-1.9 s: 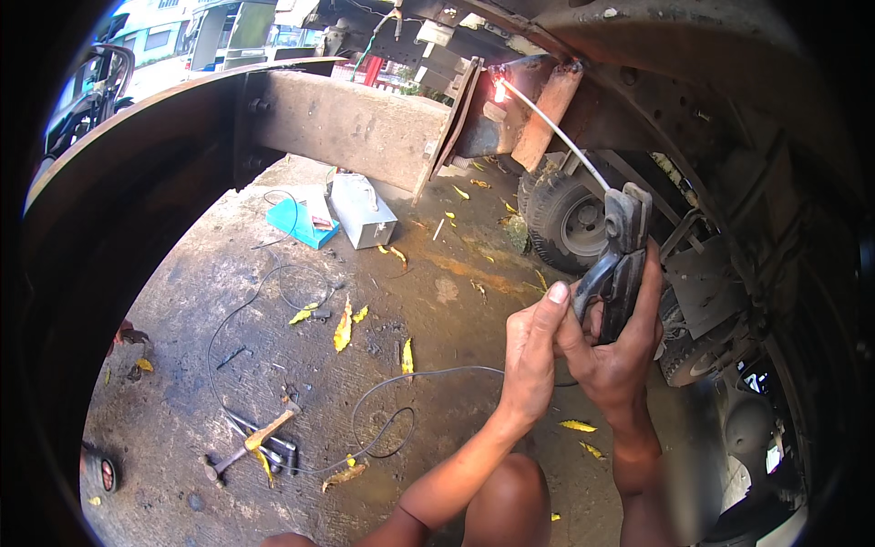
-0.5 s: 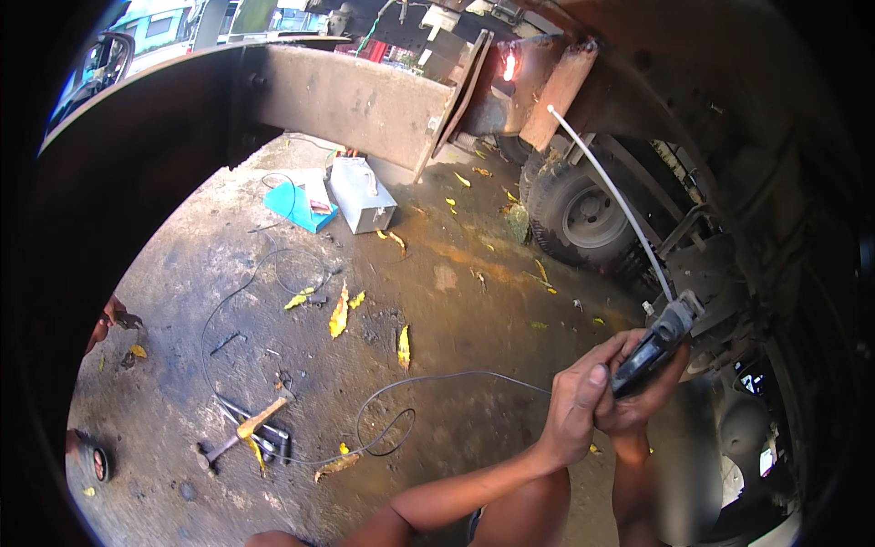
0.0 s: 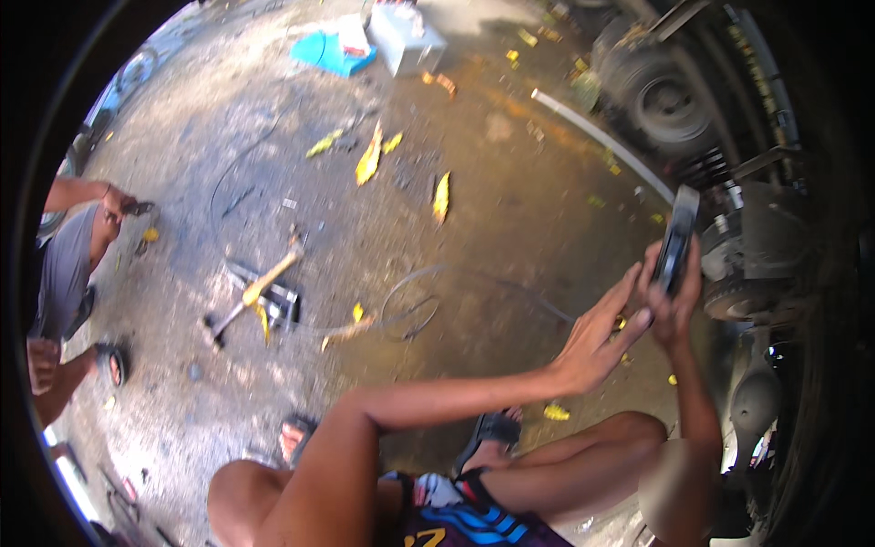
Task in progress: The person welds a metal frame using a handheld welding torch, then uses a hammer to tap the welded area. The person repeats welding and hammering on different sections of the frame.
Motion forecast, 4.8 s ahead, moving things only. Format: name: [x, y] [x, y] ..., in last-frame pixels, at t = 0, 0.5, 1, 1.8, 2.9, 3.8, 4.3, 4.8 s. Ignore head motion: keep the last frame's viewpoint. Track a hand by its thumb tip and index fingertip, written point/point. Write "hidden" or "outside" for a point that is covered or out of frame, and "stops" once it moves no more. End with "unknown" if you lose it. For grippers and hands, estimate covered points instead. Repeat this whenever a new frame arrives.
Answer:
black welding electrode holder with rod: [675, 243] [544, 194] [363, 235] [163, 217] [200, 180] [192, 192] [192, 192] [183, 205]
yellow-handled ball-peen hammer: [250, 297] [250, 297] [250, 297] hidden [383, 116] outside outside outside
left hand: [647, 316]/[631, 269] [543, 265]/[502, 236] [396, 257]/[388, 265] [203, 229]/[206, 259] [241, 209]/[234, 230] [233, 209]/[229, 230] [232, 206]/[230, 229] [221, 215]/[221, 235]
right hand: [651, 267]/[668, 233] [544, 175]/[535, 176] [351, 208]/[340, 230] [277, 303]/[271, 282] [383, 208]/[397, 172] [465, 65]/[513, 54] [491, 74]/[526, 66] [467, 71]/[499, 64]

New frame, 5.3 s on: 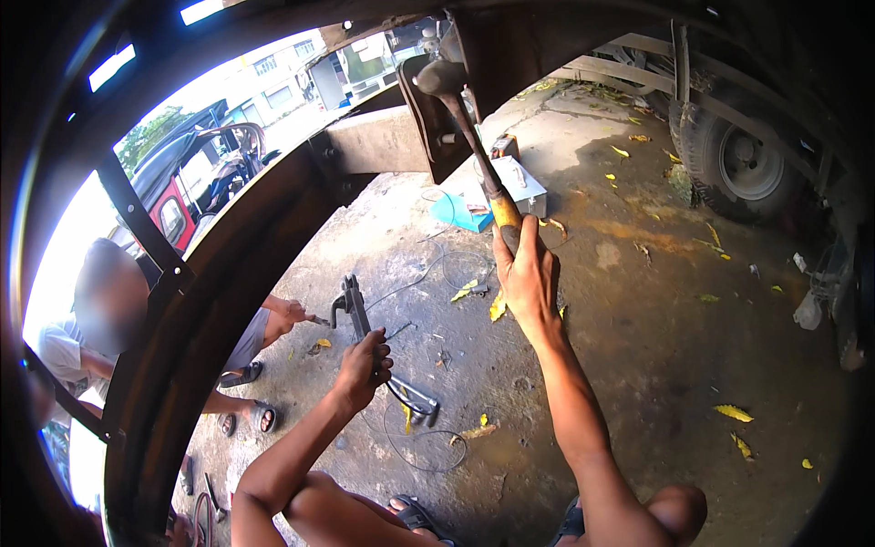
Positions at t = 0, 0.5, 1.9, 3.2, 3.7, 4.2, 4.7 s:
yellow-handled ball-peen hammer: [487, 167] [485, 170] [430, 195] [487, 168] [473, 166] [464, 166] [458, 177]
right hand: [493, 238]/[517, 227] [495, 229]/[516, 225] [476, 249]/[505, 223] [489, 229]/[513, 224] [476, 232]/[498, 227] [464, 233]/[486, 227] [463, 240]/[489, 231]

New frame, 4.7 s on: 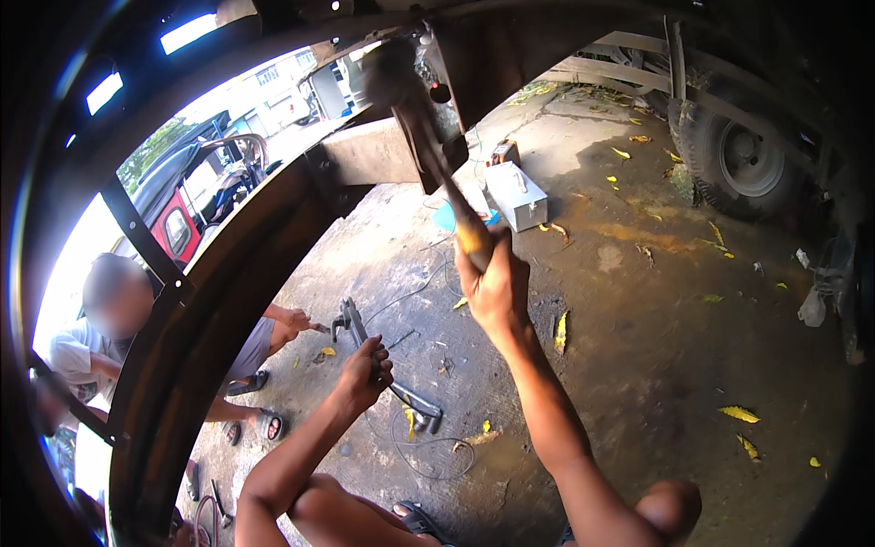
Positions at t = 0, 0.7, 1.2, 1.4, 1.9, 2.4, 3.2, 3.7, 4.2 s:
black welding electrode holder with rod: [358, 332] [359, 331] [361, 332] [361, 329] [389, 324] [391, 336] [350, 331] stops
yellow-handled ball-peen hammer: [448, 185] [451, 176] [421, 236] [467, 186] [445, 227] [410, 242] [477, 195] [469, 176] [454, 179]
left hand: [379, 335]/[377, 348] [381, 333]/[379, 346] [382, 334]/[381, 347] [381, 333]/[381, 344] [418, 358]/[415, 360] [434, 382]/[416, 368] [377, 358]/[371, 355] [372, 351]/[370, 351] [364, 346]/[362, 353]
right hand: [455, 247]/[481, 237] [450, 239]/[475, 239] [436, 310]/[462, 282] [454, 256]/[481, 241] [385, 333]/[448, 284] [394, 323]/[434, 285] [469, 261]/[487, 246] [464, 236]/[484, 232] [461, 241]/[483, 235]

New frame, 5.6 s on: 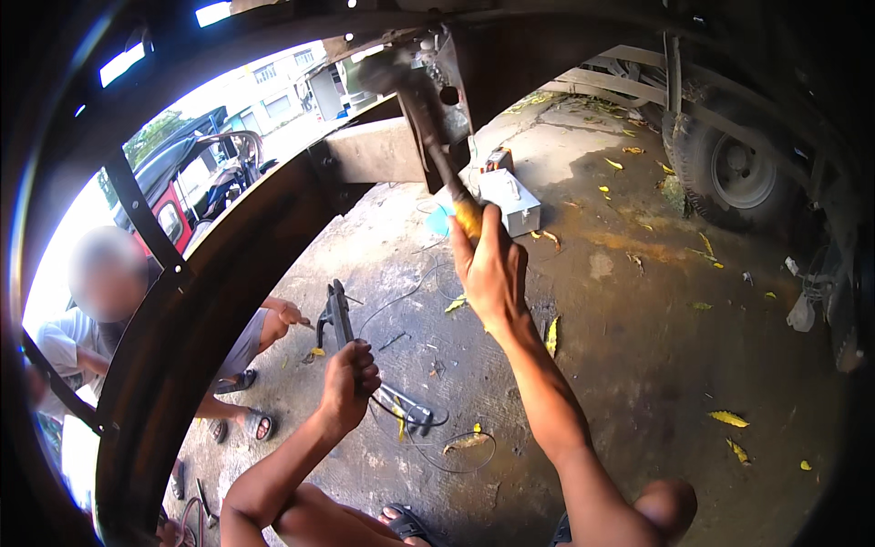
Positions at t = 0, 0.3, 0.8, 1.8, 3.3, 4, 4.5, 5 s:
yellow-handled ball-peen hammer: [448, 172] [466, 151] [488, 138] [468, 149] [467, 170] [474, 150] [477, 136] [467, 371]
right hand: [450, 225]/[480, 224] [466, 202]/[491, 198] [477, 196]/[503, 188] [463, 206]/[491, 204] [463, 221]/[492, 216] [466, 201]/[493, 203] [474, 196]/[498, 202] [478, 386]/[496, 378]

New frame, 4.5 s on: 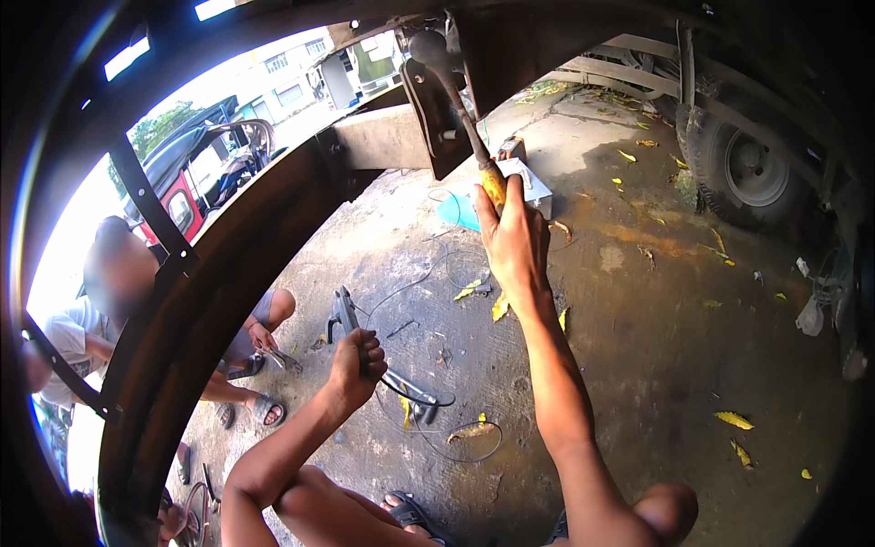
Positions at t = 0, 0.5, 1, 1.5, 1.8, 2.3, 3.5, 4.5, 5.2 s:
black welding electrode holder with rod: [349, 324] [338, 330] [374, 311] [432, 316] [450, 315] [407, 339] [595, 237] [532, 213] [535, 213]
yellow-handled ball-peen hammer: [476, 141] [476, 374] [470, 413] stops
left hand: [368, 335]/[359, 344] [357, 336]/[352, 344] [396, 335]/[396, 348] [436, 407]/[424, 352] [237, 510]/[221, 457] [264, 504]/[206, 505] unknown
right hand: [478, 200]/[502, 205] [482, 388]/[501, 381] [462, 384]/[470, 379] [442, 332]/[434, 326] [454, 336]/[453, 339] [411, 365]/[420, 338] [529, 328]/[624, 213] [509, 277]/[562, 195] [510, 278]/[562, 195]

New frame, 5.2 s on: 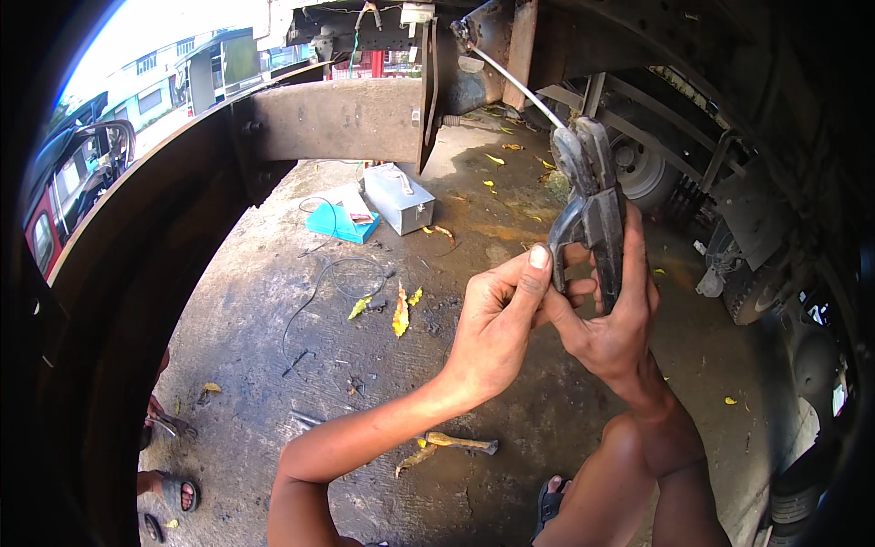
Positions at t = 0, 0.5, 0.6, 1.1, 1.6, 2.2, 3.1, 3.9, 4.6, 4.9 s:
black welding electrode holder with rod: [596, 216] [625, 252] [652, 216] [592, 212] [587, 215] [588, 212] [597, 211] [590, 203] [605, 201] [588, 196]
left hand: [543, 249]/[584, 258] [548, 250]/[583, 230] [547, 247]/[585, 225] [545, 242]/[582, 234] [539, 245]/[579, 238] [545, 246]/[579, 237] [544, 243]/[584, 245] [538, 235]/[577, 239] [547, 242]/[577, 241] [537, 230]/[577, 234]
right hand: [549, 284]/[618, 200] [562, 299]/[636, 190] [573, 294]/[659, 192] [559, 270]/[618, 186] [551, 274]/[615, 186] [556, 272]/[624, 188] [549, 278]/[616, 190] [540, 274]/[611, 184] [556, 264]/[628, 180] [544, 264]/[610, 176]

